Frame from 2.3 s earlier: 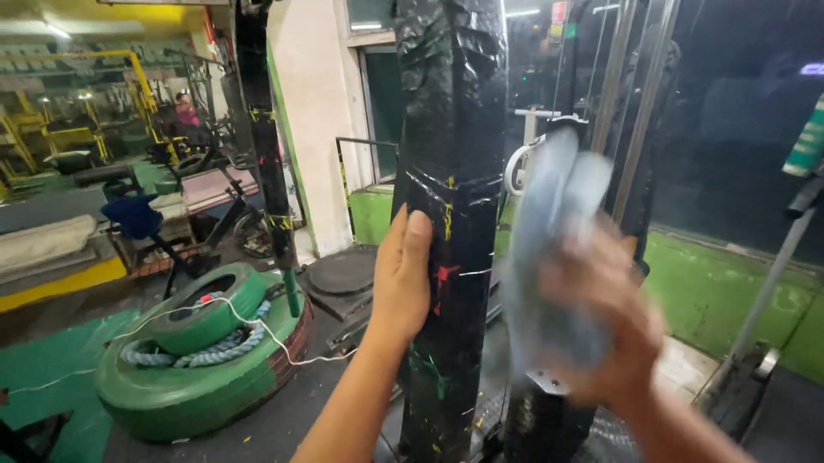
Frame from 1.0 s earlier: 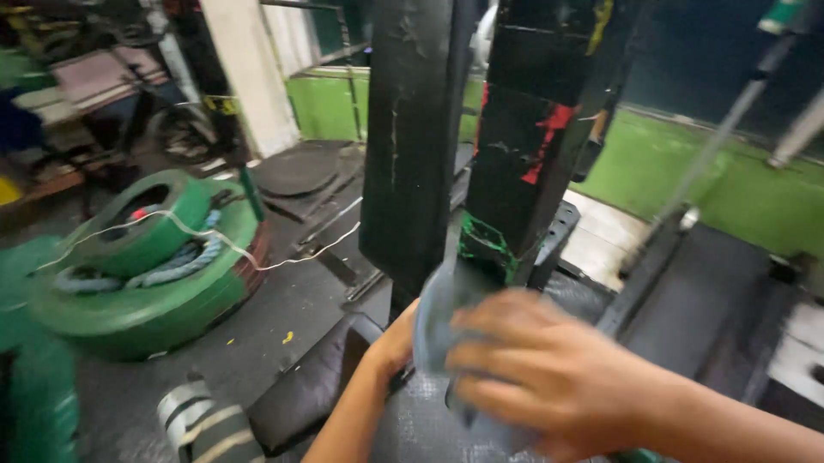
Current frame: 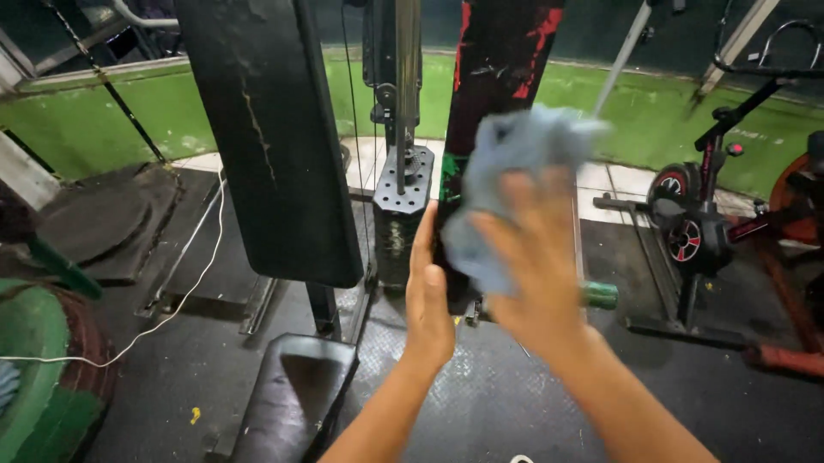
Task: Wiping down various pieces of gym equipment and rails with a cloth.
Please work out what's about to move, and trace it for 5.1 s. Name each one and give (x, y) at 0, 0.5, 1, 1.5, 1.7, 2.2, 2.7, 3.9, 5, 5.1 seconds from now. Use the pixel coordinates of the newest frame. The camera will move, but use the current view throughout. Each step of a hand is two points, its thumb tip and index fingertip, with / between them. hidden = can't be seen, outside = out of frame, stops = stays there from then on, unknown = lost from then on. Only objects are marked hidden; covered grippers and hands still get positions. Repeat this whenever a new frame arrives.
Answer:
blue cleaning cloth: (511, 193) (505, 228) (467, 301) (483, 340) (506, 367) outside outside (181, 334) (180, 313) (167, 339)
left hand: (435, 270)/(431, 210) (419, 293)/(430, 244) (443, 300)/(447, 291) (446, 317)/(424, 271) (470, 331)/(452, 293) (286, 457)/(269, 440) outside (124, 371)/(133, 345) (153, 287)/(168, 260) (157, 284)/(173, 259)
right hand: (493, 267)/(490, 230) (493, 314)/(471, 271) (481, 344)/(455, 322) (497, 386)/(479, 334) (532, 404)/(500, 346) (386, 451)/(333, 384) outside (226, 339)/(240, 335) (176, 363)/(168, 320) (165, 379)/(166, 331)

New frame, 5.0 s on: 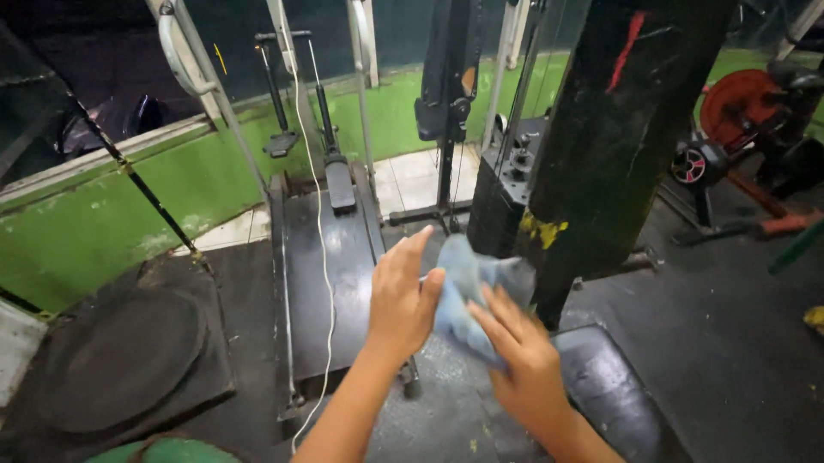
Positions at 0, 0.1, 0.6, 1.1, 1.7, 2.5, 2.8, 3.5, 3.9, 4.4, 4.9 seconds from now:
blue cleaning cloth: (476, 296) (494, 332) (490, 236) (497, 218) outside (505, 173) (517, 179) (494, 349) (495, 393) (473, 388) (434, 276)
left hand: (441, 269)/(426, 231) (440, 264)/(423, 230) (469, 232)/(461, 182) (423, 191)/(445, 119) outside (444, 184)/(451, 129) (456, 194)/(471, 155) (455, 357)/(461, 332) (455, 385)/(464, 357) (373, 267)/(375, 262) (367, 299)/(382, 277)
right hand: (505, 362)/(481, 307) (526, 381)/(504, 317) (474, 277)/(484, 236) (485, 262)/(491, 216) (457, 51)/outside (471, 213)/(476, 171) (477, 229)/(486, 183) (471, 386)/(469, 355) (485, 411)/(473, 369) (496, 425)/(477, 395) (424, 336)/(410, 285)

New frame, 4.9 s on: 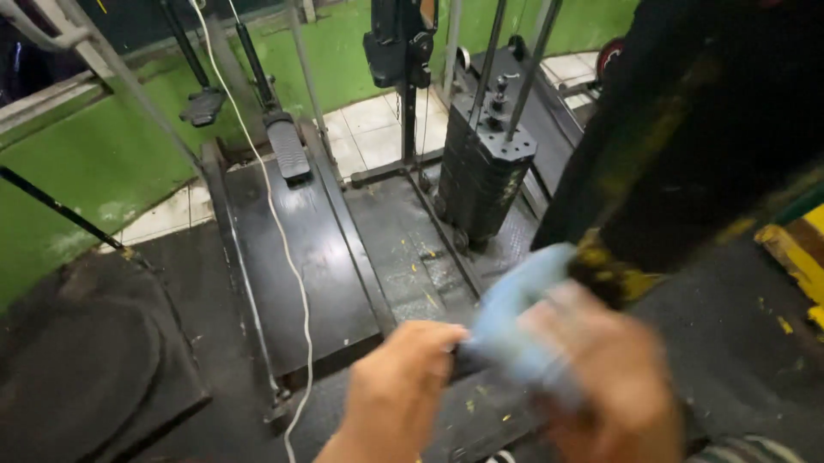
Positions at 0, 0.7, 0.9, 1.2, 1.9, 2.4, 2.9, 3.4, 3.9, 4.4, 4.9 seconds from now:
blue cleaning cloth: (525, 322) (480, 442) (542, 449) outside outside outside outside outside (502, 445) outside outside
left hand: (442, 356)/(453, 325) outside/(493, 350) outside/(501, 372) outside/(471, 387) outside/(513, 435) outside/(500, 410) outside/(503, 410) (403, 420)/(490, 369) (395, 459)/(485, 381) (343, 447)/(428, 384) outside/(510, 407)
right hand: (525, 393)/(505, 343) outside/(500, 434) outside/(543, 448) outside outside outside outside outside outside/(515, 441) outside outside

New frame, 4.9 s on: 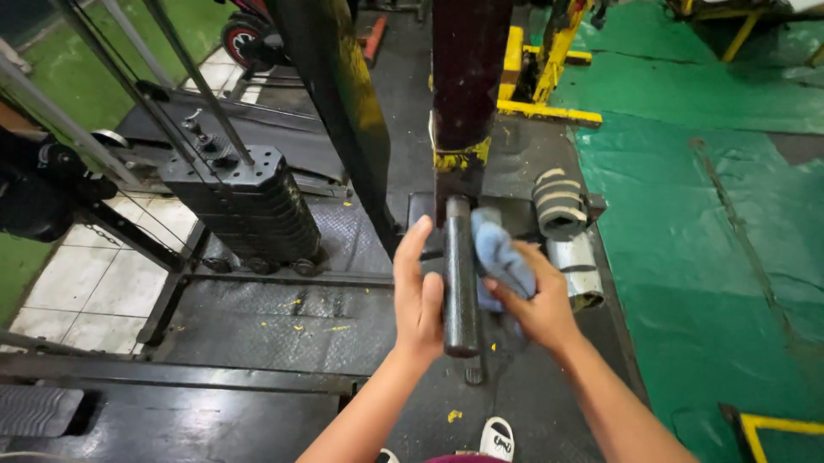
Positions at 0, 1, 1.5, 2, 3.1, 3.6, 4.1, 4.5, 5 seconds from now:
blue cleaning cloth: (500, 260) (472, 246) (586, 135) (493, 164) outside outside (309, 278) (234, 299) (133, 412)
left hand: (432, 280)/(423, 229) (456, 260)/(451, 221) (439, 147)/(427, 99) (440, 155)/(382, 78) unknown
right hand: (490, 286)/(501, 250) (483, 272)/(496, 240) (570, 174)/(600, 116) (509, 218)/(474, 155) outside outside (349, 283)/(308, 268) (297, 295)/(278, 280) (148, 380)/(142, 374)

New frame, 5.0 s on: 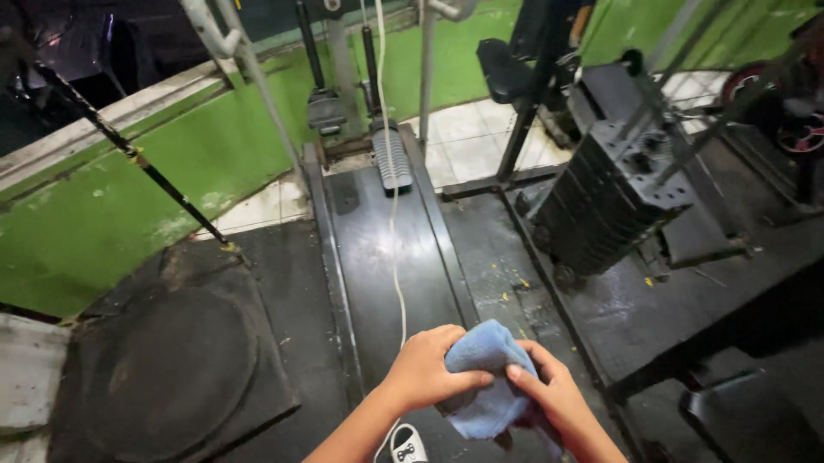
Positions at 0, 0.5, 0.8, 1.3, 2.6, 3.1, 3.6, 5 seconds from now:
blue cleaning cloth: (489, 379) (393, 304) (352, 274) (286, 147) (218, 69) (250, 8) (159, 23) outside
left hand: (488, 379)/(474, 347) (383, 289)/(379, 256) (348, 256)/(342, 228) (271, 134)/(258, 138) (202, 68)/(166, 60) (193, 25)/(183, 13) (125, 40)/(125, 35) outside
right hand: (514, 370)/(505, 348) (403, 319)/(411, 282) (363, 282)/(366, 260) (330, 158)/(333, 140) (228, 62)/(222, 58) outside (158, 29)/(166, 3) outside

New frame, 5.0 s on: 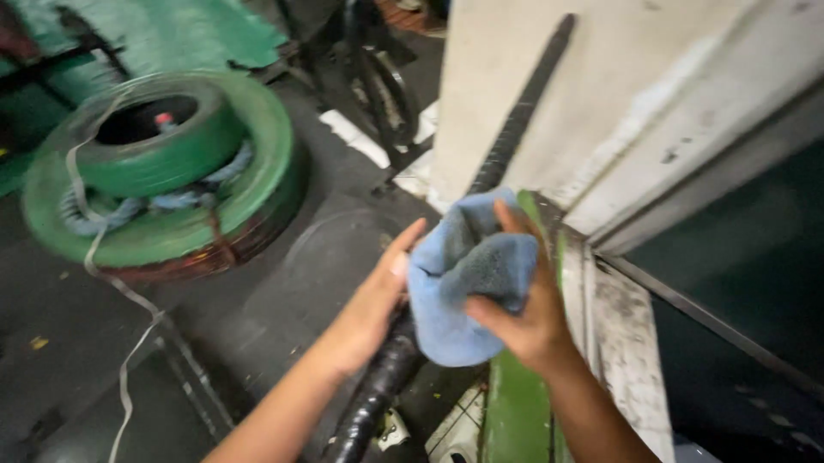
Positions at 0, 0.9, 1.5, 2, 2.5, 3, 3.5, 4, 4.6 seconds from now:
blue cleaning cloth: (470, 277) (506, 75) (520, 2) (518, 77) (534, 20) (462, 155) (414, 257) (442, 208) (427, 216)
left hand: (402, 260)/(424, 227) (528, 83)/(478, 55) outside (535, 10)/outside (550, 96)/(496, 70) (442, 281)/(386, 264) (397, 309)/(388, 294) (420, 259)/(420, 242) (397, 305)/(399, 276)
right hand: (468, 306)/(502, 225) (502, 80)/(491, 56) (524, 15)/(513, 1) (518, 81)/(519, 69) (528, 43)/(532, 8) (492, 215)/(452, 190) (446, 314)/(395, 304) (468, 252)/(437, 243) (461, 252)/(430, 266)

